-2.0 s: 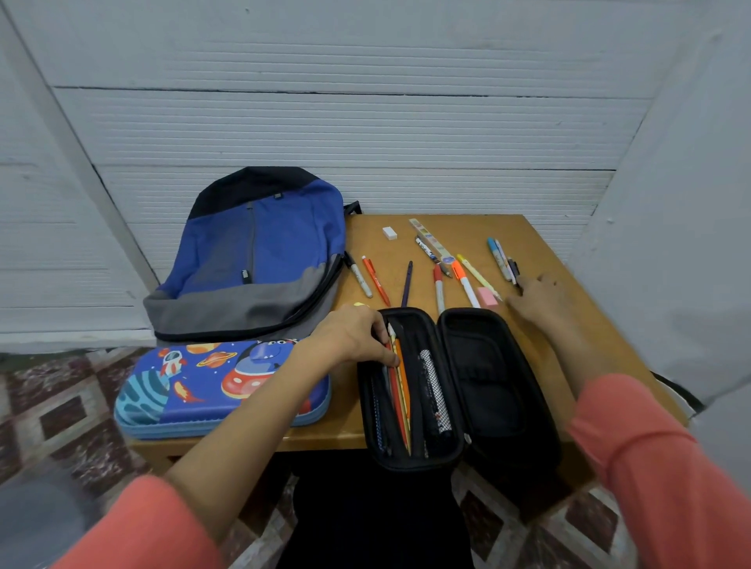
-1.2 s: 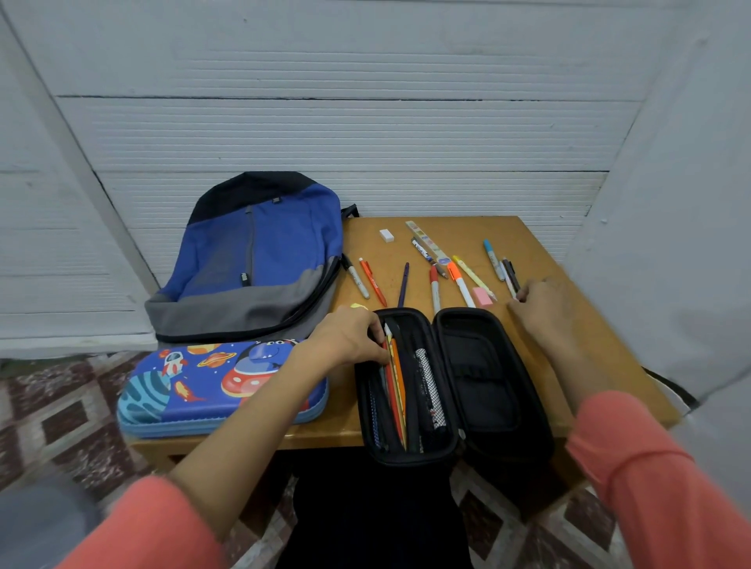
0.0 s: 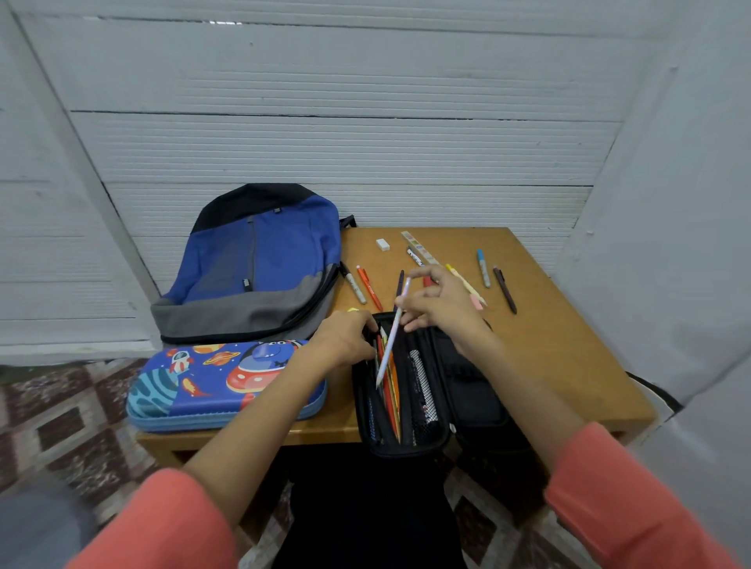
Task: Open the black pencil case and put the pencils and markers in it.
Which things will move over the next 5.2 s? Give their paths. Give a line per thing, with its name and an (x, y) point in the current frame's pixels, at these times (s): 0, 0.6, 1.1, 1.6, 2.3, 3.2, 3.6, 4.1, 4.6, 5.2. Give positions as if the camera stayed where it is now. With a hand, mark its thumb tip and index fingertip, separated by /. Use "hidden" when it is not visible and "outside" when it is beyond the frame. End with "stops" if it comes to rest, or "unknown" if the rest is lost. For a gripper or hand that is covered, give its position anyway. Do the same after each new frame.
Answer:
pale lavender pencil: (393, 331) (393, 332) (377, 353) hidden hidden hidden hidden hidden hidden hidden
red-capped marker: (427, 283) (427, 283) (427, 283) (427, 283) (427, 283) (427, 283) (427, 283) (425, 291) (427, 278) (381, 347)
right hand: (399, 304)/(407, 281) (399, 303)/(407, 283) (383, 348)/(379, 323) (391, 346)/(381, 329) (383, 349)/(379, 328) (376, 341)/(377, 331) (397, 318)/(394, 318) (432, 302)/(435, 306) (430, 301)/(433, 305) (387, 373)/(384, 336)

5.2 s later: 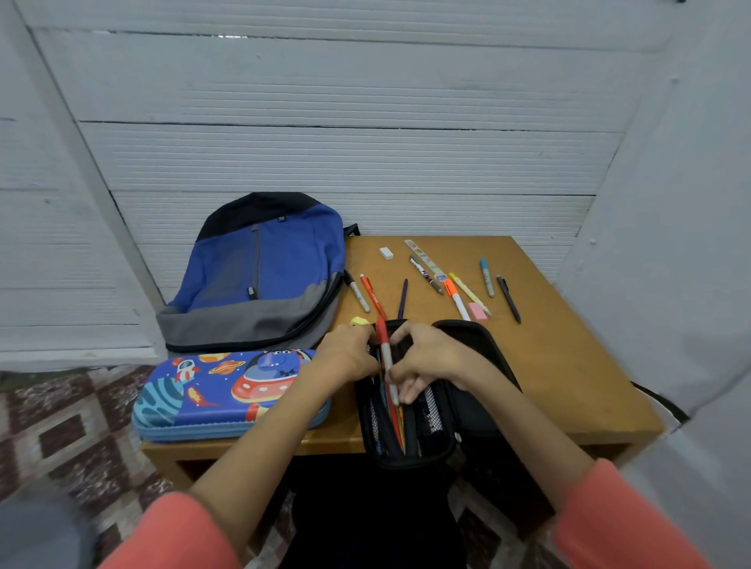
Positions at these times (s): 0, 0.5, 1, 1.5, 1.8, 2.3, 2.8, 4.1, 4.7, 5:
black pencil case: (446, 394) (444, 394) (447, 394) (446, 395) (446, 394) (446, 394) (448, 395) (445, 395) (429, 409) (426, 410)
red-capped marker: (387, 358) (392, 394) (397, 406) (396, 406) (396, 405) (397, 408) (399, 415) (373, 449) stops
left hand: (379, 363)/(375, 339) (382, 359)/(378, 333) (389, 359)/(383, 337) (394, 367)/(383, 338) (392, 367)/(385, 340) (389, 365)/(392, 347) (391, 379)/(405, 365) (425, 404)/(398, 346) (408, 421)/(387, 371) (405, 416)/(382, 363)
right hand: (392, 383)/(389, 346) (397, 395)/(391, 377) (404, 412)/(397, 380) (401, 381)/(403, 354) (409, 374)/(412, 374) (403, 377)/(403, 377) (404, 379)/(397, 382) (471, 377)/(484, 353) (455, 387)/(467, 363) (452, 388)/(464, 364)

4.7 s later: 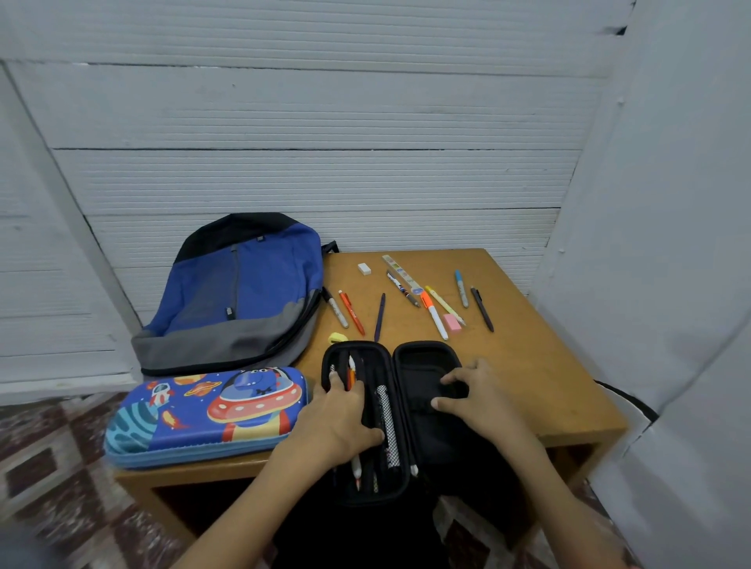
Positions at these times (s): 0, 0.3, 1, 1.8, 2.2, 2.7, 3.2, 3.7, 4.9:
dark blue pen: (380, 317) (380, 317) (380, 317) (376, 308) (399, 307) (407, 351) (404, 364) (402, 365) (414, 414)
left hand: (384, 432)/(364, 384) (381, 428)/(359, 376) (404, 408)/(396, 362) (403, 407)/(397, 361) (403, 408)/(396, 363) stops
right hand: (430, 397)/(441, 373) (428, 398)/(439, 373) (429, 389)/(439, 367) (382, 326)/(379, 327) (397, 321)/(410, 289) (402, 372)/(413, 329) (403, 386)/(412, 334) (403, 377)/(407, 340) (407, 360)/(403, 365)

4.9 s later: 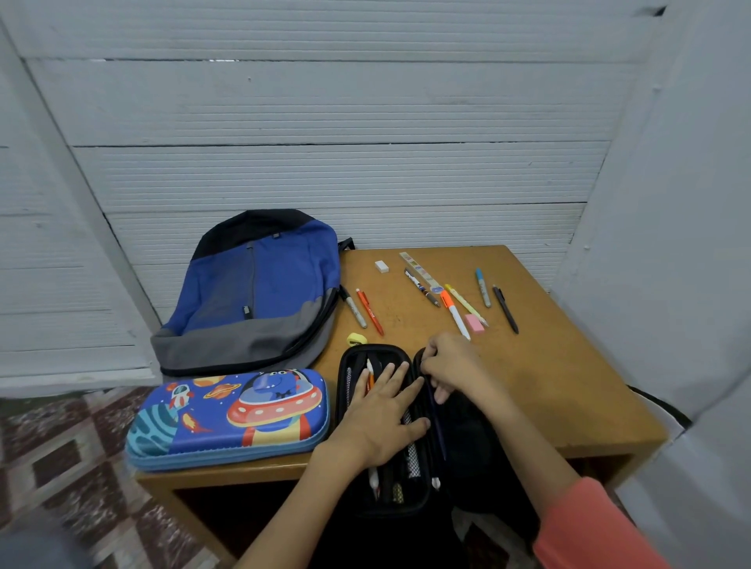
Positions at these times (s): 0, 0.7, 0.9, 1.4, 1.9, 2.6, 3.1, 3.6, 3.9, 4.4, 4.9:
black pen: (506, 310) (506, 310) (498, 297) (508, 315) (453, 335) (436, 377) (436, 388) (440, 399) (442, 408) stops
orange mechanical pencil: (370, 311) (370, 311) (370, 311) (370, 311) (370, 311) (370, 311) (370, 311) (370, 311) (370, 311) (367, 307) (385, 308)
left hand: (426, 415)/(421, 370) (426, 416)/(430, 375) (426, 416)/(430, 375) (426, 415)/(430, 375) (425, 415)/(429, 375) (425, 416)/(429, 376) (426, 415)/(430, 376) (426, 416)/(432, 371) (426, 415)/(437, 377) stops
right hand: (428, 363)/(424, 368) (472, 318)/(473, 313) (492, 314)/(489, 312) (515, 332)/(517, 337) (447, 349)/(456, 327) (429, 396)/(438, 339) (434, 368)/(429, 351) (434, 382)/(431, 361) (417, 340)/(419, 321) (373, 336)/(374, 325) (389, 332)/(388, 331)

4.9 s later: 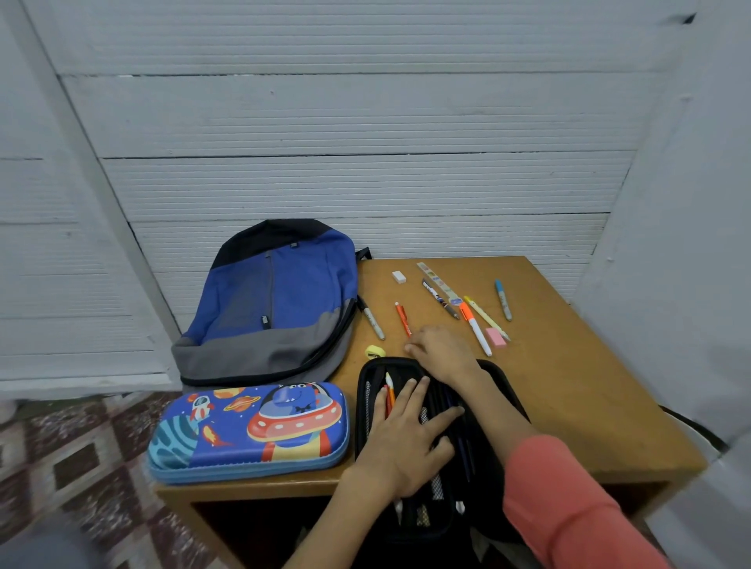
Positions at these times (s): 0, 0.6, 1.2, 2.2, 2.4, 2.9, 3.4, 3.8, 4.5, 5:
orange mechanical pencil: (404, 320) (464, 322) (475, 367) (473, 392) (472, 394) (482, 431) (483, 442) (476, 437) stops
gray marker with black cap: (371, 318) (371, 318) (371, 318) (371, 318) (371, 318) (371, 318) (371, 318) (371, 318) (371, 318) (394, 323)
left hand: (448, 432)/(462, 398) (447, 430)/(460, 397) (446, 431)/(460, 398) (465, 437)/(461, 392) (466, 441)/(458, 389) (465, 427)/(450, 375) (464, 428)/(448, 375) (462, 430)/(447, 374) (462, 428)/(448, 376) (458, 421)/(443, 376)
right hand: (408, 345)/(407, 344) (455, 347)/(450, 335) (466, 377)/(467, 381) (462, 352)/(464, 338) (462, 360)/(458, 353) (462, 377)/(462, 372) (458, 387)/(461, 386) (440, 345)/(438, 346) (405, 341)/(384, 319) (412, 341)/(415, 340)

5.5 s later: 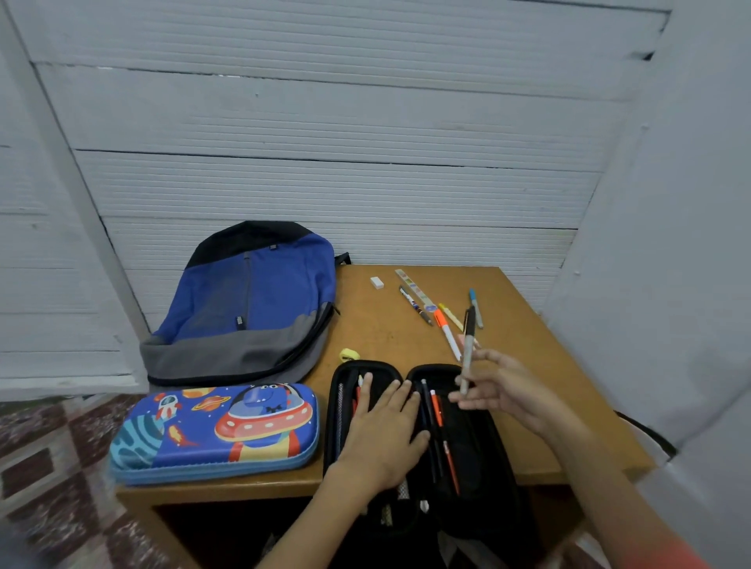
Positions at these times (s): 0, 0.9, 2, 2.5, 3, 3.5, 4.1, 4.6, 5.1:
gray marker with black cap: (467, 350) (460, 385) (478, 399) (481, 410) (449, 469) (449, 500) stops
patterned mechanical pencil: (417, 306) (417, 306) (417, 306) (417, 306) (417, 306) (417, 306) (414, 302) (419, 307) (433, 296)
left hand: (427, 422)/(418, 381) (453, 452)/(440, 399) (458, 433)/(444, 410) (435, 412)/(434, 403) (421, 414)/(426, 410) (442, 420)/(441, 403) (452, 421)/(450, 399) (451, 423)/(448, 408) (451, 422)/(448, 397)
right hand: (460, 376)/(458, 361) (451, 392)/(463, 330) (468, 396)/(466, 336) (473, 406)/(475, 353) (444, 450)/(433, 396) (465, 382)/(460, 367) (437, 315)/(428, 306) (436, 321)/(430, 320) (431, 333)/(435, 321)

